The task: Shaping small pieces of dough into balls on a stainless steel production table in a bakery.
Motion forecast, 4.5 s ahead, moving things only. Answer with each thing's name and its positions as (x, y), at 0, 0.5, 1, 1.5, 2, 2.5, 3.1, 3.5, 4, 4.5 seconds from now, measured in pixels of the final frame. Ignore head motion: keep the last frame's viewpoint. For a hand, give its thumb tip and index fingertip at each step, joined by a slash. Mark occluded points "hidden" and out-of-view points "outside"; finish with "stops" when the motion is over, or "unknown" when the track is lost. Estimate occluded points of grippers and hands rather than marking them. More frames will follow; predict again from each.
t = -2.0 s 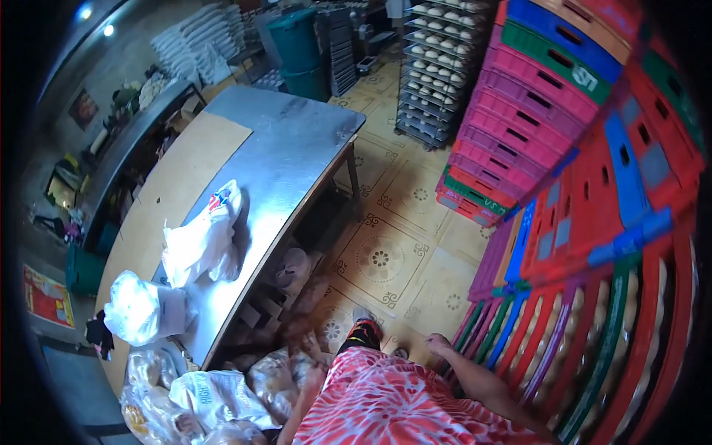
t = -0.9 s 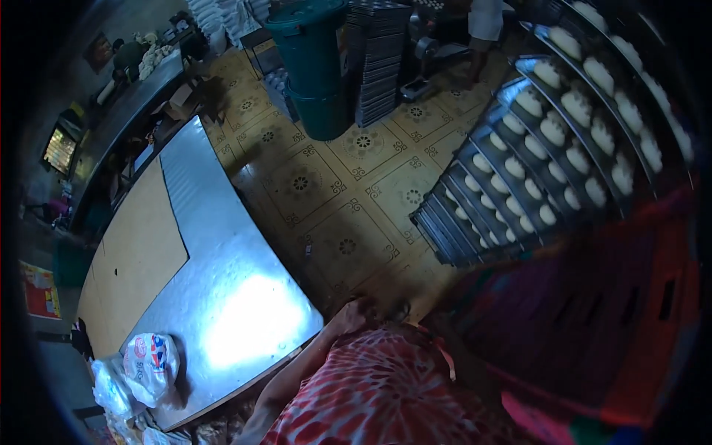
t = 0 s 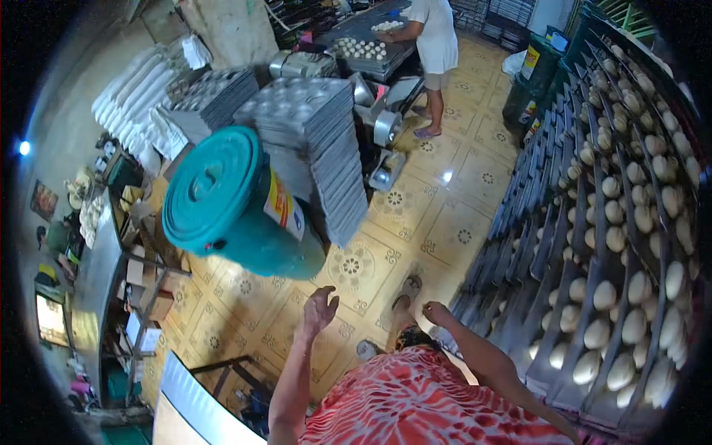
left hand: (336, 299)/(332, 288) (354, 284)/(353, 290) (419, 158)/(417, 161) (480, 101)/(479, 105) (462, 65)/(461, 66) (409, 32)/(405, 32) (426, 26)/(422, 27) (424, 35)/(425, 38) (421, 31)/(422, 35) (418, 37)/(414, 39)
right hand: (421, 311)/(423, 310) (460, 250)/(458, 255) (485, 199)/(485, 205) (501, 163)/(499, 166) (506, 96)/(506, 98) (486, 65)/(486, 68) (427, 25)/(419, 22) (430, 33)/(423, 33) (422, 36)/(420, 39) (421, 34)/(415, 34)

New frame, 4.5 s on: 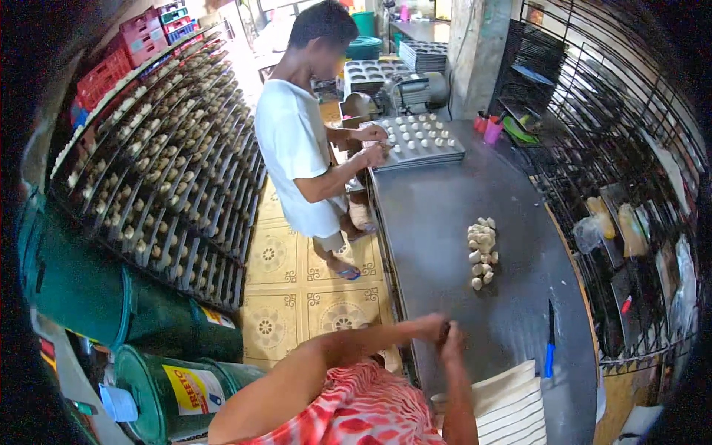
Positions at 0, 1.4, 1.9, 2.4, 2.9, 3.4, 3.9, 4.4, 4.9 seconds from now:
short dough strip: (445, 384) (452, 348) (452, 349) (473, 335) (447, 343) (453, 341) (454, 346) (453, 351) (460, 357)
left hand: (443, 335)/(447, 328) (459, 324)/(452, 320) (450, 345)/(446, 341) (467, 310)/(466, 299) (451, 336)/(443, 337) (453, 342)/(455, 334) (457, 326)/(447, 328) (443, 352)/(440, 348) (458, 355)/(449, 354)
right hand: (439, 336)/(447, 324) (440, 347)/(445, 342) (443, 340)/(449, 334) (463, 332)/(471, 324) (433, 339)/(435, 337) (448, 337)/(453, 332) (441, 351)/(445, 344) (446, 348)/(452, 340) (454, 355)/(461, 345)

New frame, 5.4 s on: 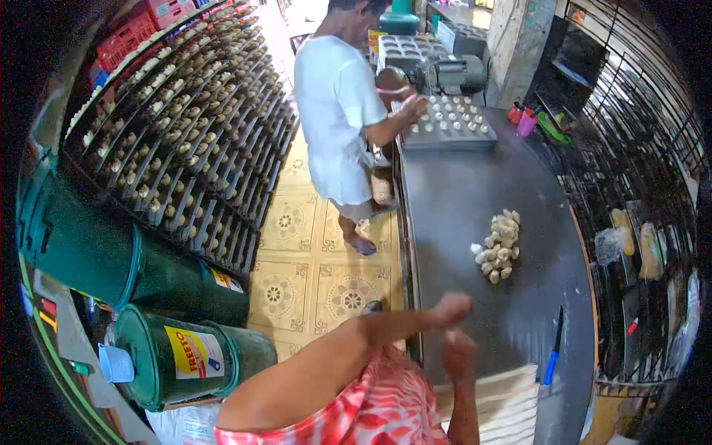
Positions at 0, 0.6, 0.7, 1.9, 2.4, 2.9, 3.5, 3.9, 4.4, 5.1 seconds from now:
long dough strip: (503, 390) (503, 390) (503, 390) (503, 390) (503, 390) (503, 390) (495, 402) (460, 367) (451, 360) (464, 368)
left hand: (472, 311)/(471, 305) (462, 334)/(451, 335) (470, 327)/(458, 328) (471, 319)/(463, 318) (428, 352)/(432, 349) (444, 402)/(439, 395) (514, 396)/(522, 386) (442, 316)/(449, 311) (436, 333)/(438, 324) (449, 320)/(440, 319)
right hand: (444, 341)/(447, 340) (445, 341)/(453, 331) (451, 335)/(456, 329) (454, 338)/(459, 337) (431, 349)/(439, 346) (482, 416)/(492, 414) (519, 399)/(533, 394) (447, 403)/(473, 405) (430, 398)/(447, 389) (424, 321)/(439, 312)

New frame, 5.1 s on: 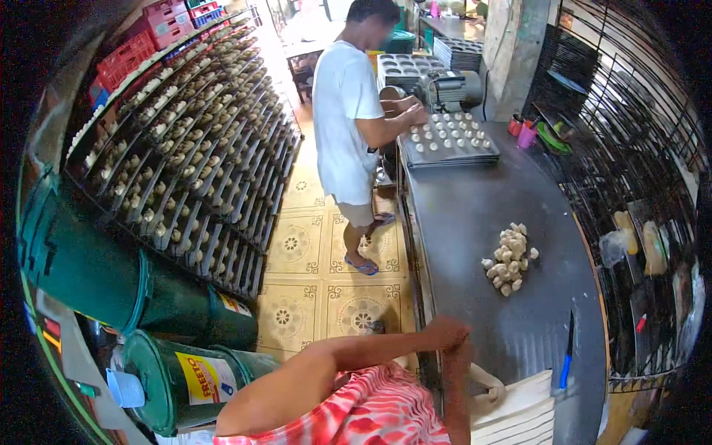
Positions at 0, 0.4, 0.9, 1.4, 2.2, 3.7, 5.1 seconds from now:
long dough strip: (483, 379) (487, 384) (489, 385) (490, 393) (489, 393) (475, 378) (468, 386)
left hand: (464, 335)/(454, 335) (476, 317)/(473, 311) (455, 344)/(453, 340) (477, 311)/(478, 304) (482, 315)/(484, 305) (463, 319)/(466, 312) (458, 333)/(446, 335)
right hand: (440, 338)/(454, 328) (451, 346)/(459, 340) (448, 344)/(456, 337) (462, 338)/(468, 329) (475, 335)/(474, 330) (444, 346)/(451, 342) (439, 350)/(445, 346)

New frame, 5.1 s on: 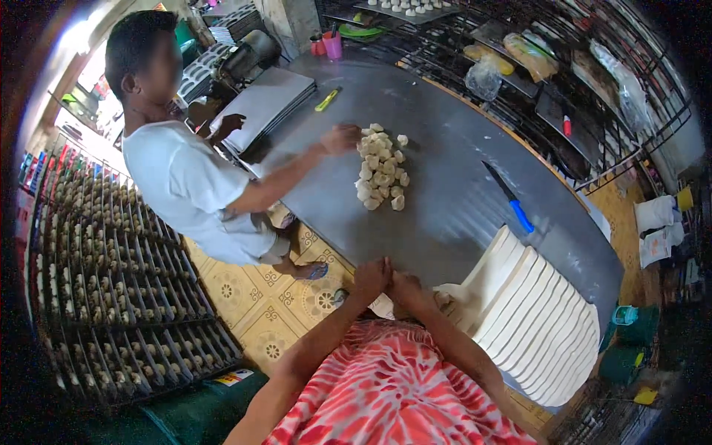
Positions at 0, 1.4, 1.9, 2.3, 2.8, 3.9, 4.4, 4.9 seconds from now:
long dough strip: (438, 296) (442, 290) (415, 254) (451, 292) (437, 270) (433, 274) (436, 251) (426, 277)
left hand: (389, 260)/(382, 268) (399, 269)/(397, 268) (386, 224)/(377, 209) (412, 267)/(408, 258) (410, 237)/(410, 216) (422, 263)/(416, 264) (412, 233)/(403, 210) (415, 255)/(407, 259)
right hand: (387, 286)/(389, 277) (399, 277)/(406, 254) (398, 254)/(403, 253) (407, 274)/(410, 263) (415, 244)/(408, 242) (413, 270)/(418, 262) (418, 243)/(418, 237) (414, 275)/(413, 260)

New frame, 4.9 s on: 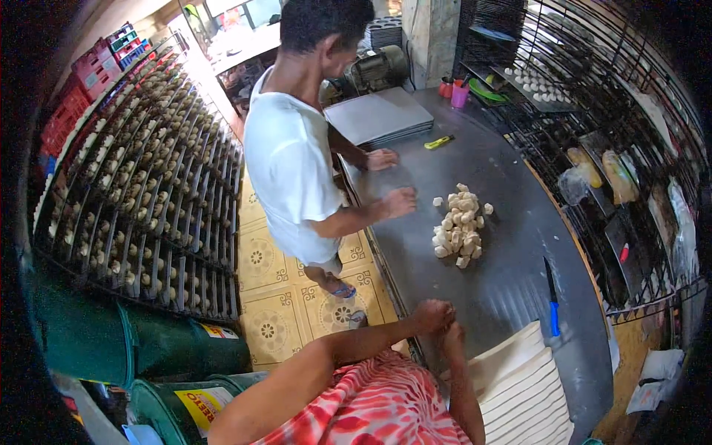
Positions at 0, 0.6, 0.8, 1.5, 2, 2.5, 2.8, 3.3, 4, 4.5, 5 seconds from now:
long dough strip: (452, 336) (448, 333) (446, 332) (450, 304) (431, 330) (420, 320) (430, 326) (427, 331) (447, 324) (449, 309) (445, 335)
left hand: (453, 313)/(444, 313) (441, 334)/(450, 324) (443, 324)/(440, 320) (446, 282)/(444, 265) (433, 319)/(436, 309) (441, 284)/(433, 287) (430, 317)/(437, 304) (436, 304)/(427, 311) (447, 319)/(438, 323) (457, 265)/(450, 251) (438, 333)/(438, 328)
right hand: (443, 329)/(447, 316) (437, 330)/(444, 314) (435, 326)/(442, 315) (434, 314)/(445, 299) (417, 325)/(431, 314) (417, 324)/(423, 319) (422, 329)/(441, 306) (425, 323)/(428, 327) (431, 329)/(436, 317) (440, 317)/(444, 315) (433, 338)/(439, 329)

